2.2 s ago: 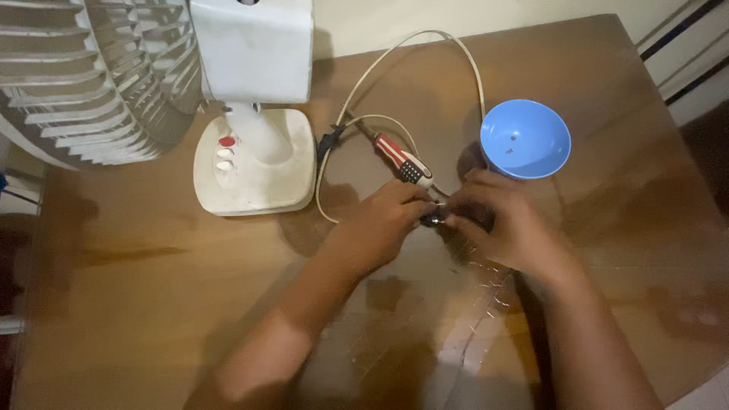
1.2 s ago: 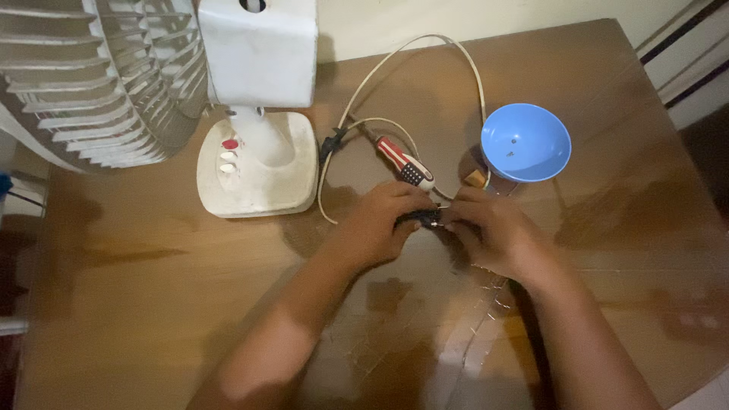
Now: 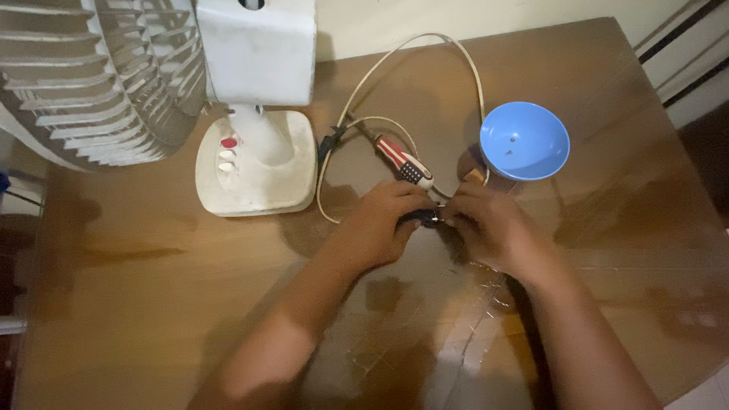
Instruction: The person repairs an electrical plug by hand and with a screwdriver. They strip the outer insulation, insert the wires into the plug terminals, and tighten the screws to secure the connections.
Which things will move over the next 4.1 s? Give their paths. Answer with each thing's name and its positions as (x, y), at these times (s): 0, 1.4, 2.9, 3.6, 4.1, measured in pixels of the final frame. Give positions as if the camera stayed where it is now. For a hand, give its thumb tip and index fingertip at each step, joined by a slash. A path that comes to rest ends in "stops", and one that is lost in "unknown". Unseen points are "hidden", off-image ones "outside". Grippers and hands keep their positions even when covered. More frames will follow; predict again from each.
left hand: (415, 226)/(430, 207) (423, 222)/(426, 210) (433, 226)/(425, 213) (428, 239)/(423, 218) (428, 235)/(427, 212)

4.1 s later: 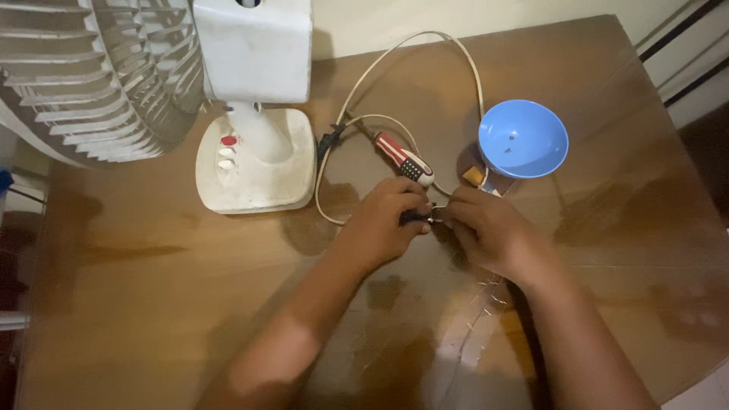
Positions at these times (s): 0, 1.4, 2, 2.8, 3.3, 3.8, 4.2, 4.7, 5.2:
black plug cover half: hidden hidden hidden hidden (511, 228) (508, 222) (451, 221) (445, 225) (438, 224)
left hand: (427, 232)/(426, 210) (424, 223)/(429, 204) (430, 224)/(431, 209) (433, 227)/(430, 206) (433, 239)/(428, 201) (424, 235)/(425, 204) (419, 234)/(422, 209) (416, 234)/(422, 194) (416, 235)/(421, 206)
right hand: (449, 229)/(437, 218) (455, 223)/(446, 207) (493, 195)/(483, 179) (484, 189)/(478, 176) (509, 218)/(519, 201) (508, 240)/(507, 210) (442, 233)/(436, 198) (434, 237)/(428, 207) (432, 238)/(428, 217)

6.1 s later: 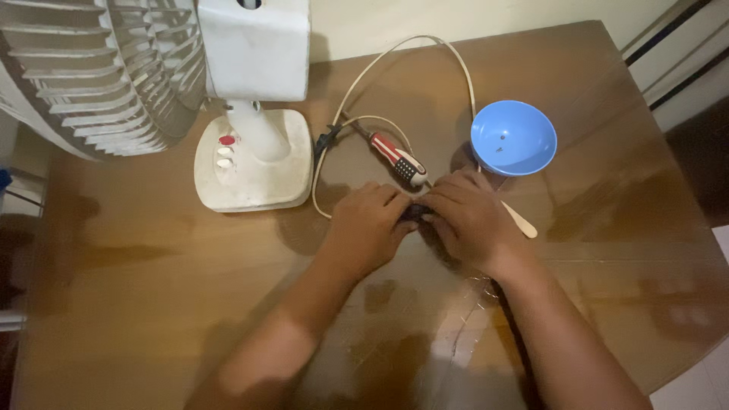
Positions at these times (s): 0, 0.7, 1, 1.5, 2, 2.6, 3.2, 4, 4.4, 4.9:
black two-pin plug on white cord: (415, 213) (425, 212) (424, 214) (424, 216) (423, 223) (427, 221) (425, 211) (413, 225) (414, 219) (416, 218)
left hand: (412, 228)/(408, 204) (415, 220)/(414, 202) (414, 225)/(415, 204) (405, 223)/(416, 200) (404, 227)/(417, 200) (403, 219)/(423, 195) (406, 221)/(414, 200) (406, 230)/(410, 217) (411, 230)/(407, 220) (398, 216)/(405, 203)
right hand: (430, 221)/(418, 200) (435, 224)/(431, 200) (429, 226)/(429, 202) (433, 228)/(430, 200) (439, 228)/(436, 206) (446, 225)/(437, 201) (436, 221)/(435, 194) (434, 214)/(434, 198) (426, 227)/(429, 213) (398, 179)/(410, 157)

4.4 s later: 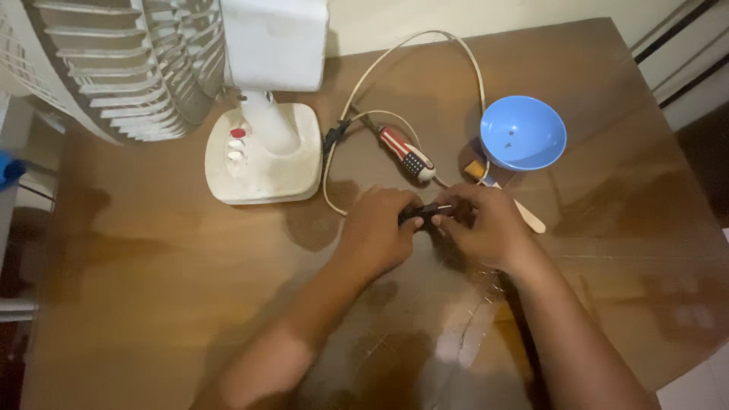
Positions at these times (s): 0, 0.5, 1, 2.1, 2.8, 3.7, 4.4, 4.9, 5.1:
black two-pin plug on white cord: (425, 213) (426, 212) (420, 206) (411, 207) (422, 206) (426, 197) (440, 207) (429, 210) (425, 224)
black plug cover half: (429, 210) (429, 209) (423, 203) (416, 206) (424, 204) (428, 195) (444, 205) (430, 207) (427, 222)
screwdriver with American flag handle: (403, 151) (404, 147) (477, 155) (443, 184) (479, 168) (465, 204) (447, 194) stops
left hand: (421, 224)/(417, 215) (409, 210)/(416, 197) (411, 218)/(406, 204) (413, 219)/(407, 207) (412, 217)/(408, 198) (403, 192)/(408, 180) (424, 221)/(428, 188) (402, 223)/(413, 203) (405, 239)/(408, 214)
right hand: (436, 221)/(439, 207) (408, 174)/(420, 152) (456, 181)/(462, 152) (431, 202)/(437, 186) (464, 175)/(477, 161) (437, 217)/(448, 173) (460, 220)/(454, 190) (420, 227)/(421, 192) (422, 242)/(421, 207)

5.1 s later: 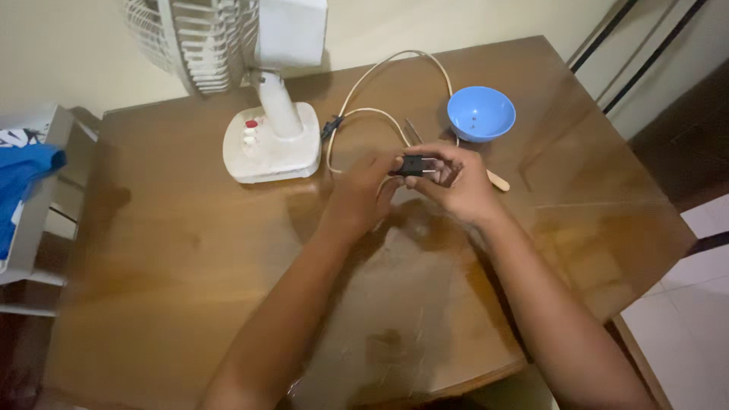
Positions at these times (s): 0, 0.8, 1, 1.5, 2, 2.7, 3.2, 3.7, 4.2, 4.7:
black two-pin plug on white cord: (412, 166) (411, 185) (407, 184) (405, 184) (407, 180) (402, 178) (413, 171) (417, 163) (427, 162) (425, 163)
black plug cover half: (413, 164) (419, 182) (417, 183) (414, 181) (421, 173) (416, 174) hidden hidden hidden hidden
left hand: (398, 181)/(397, 159) (409, 194)/(403, 171) (401, 196)/(398, 176) (399, 193)/(395, 176) (402, 195)/(399, 175) (405, 187)/(399, 167) (394, 186)/(395, 174) (400, 175)/(401, 148) (399, 173)/(403, 155) (397, 177)/(401, 157)
right hand: (412, 183)/(407, 154) (414, 200)/(407, 177) (414, 203)/(408, 179) (411, 197)/(407, 176) (418, 187)/(420, 167) (416, 188)/(413, 164) (430, 168)/(424, 140) (427, 172)/(423, 153) (440, 167)/(433, 148) (442, 170)/(427, 152)

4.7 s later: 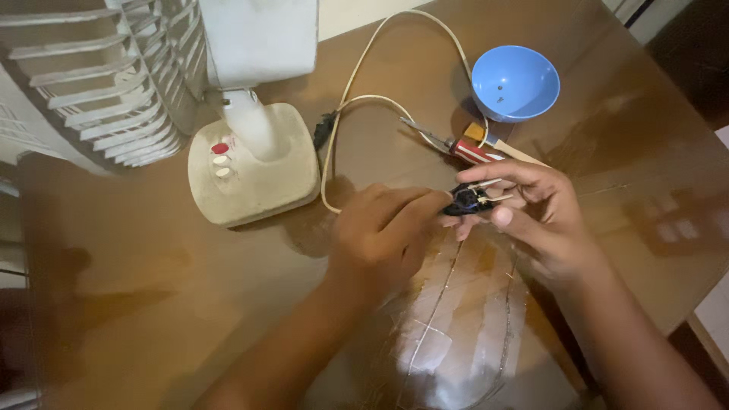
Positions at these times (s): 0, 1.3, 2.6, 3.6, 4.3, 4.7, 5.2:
black two-pin plug on white cord: (468, 199) (469, 203) (437, 206) (442, 209) (436, 207) (435, 209) (443, 211)
left hand: (430, 217)/(438, 196) (454, 225)/(443, 195) (440, 221)/(432, 199) (449, 221)/(442, 193) (455, 220)/(449, 190) (449, 220)/(446, 190) (453, 227)/(449, 202)
right hand: (495, 212)/(466, 178) (485, 223)/(470, 180) (472, 208)/(470, 199) (470, 209)/(472, 204) (471, 207)/(471, 198) (482, 203)/(480, 194) (469, 202)/(472, 192)

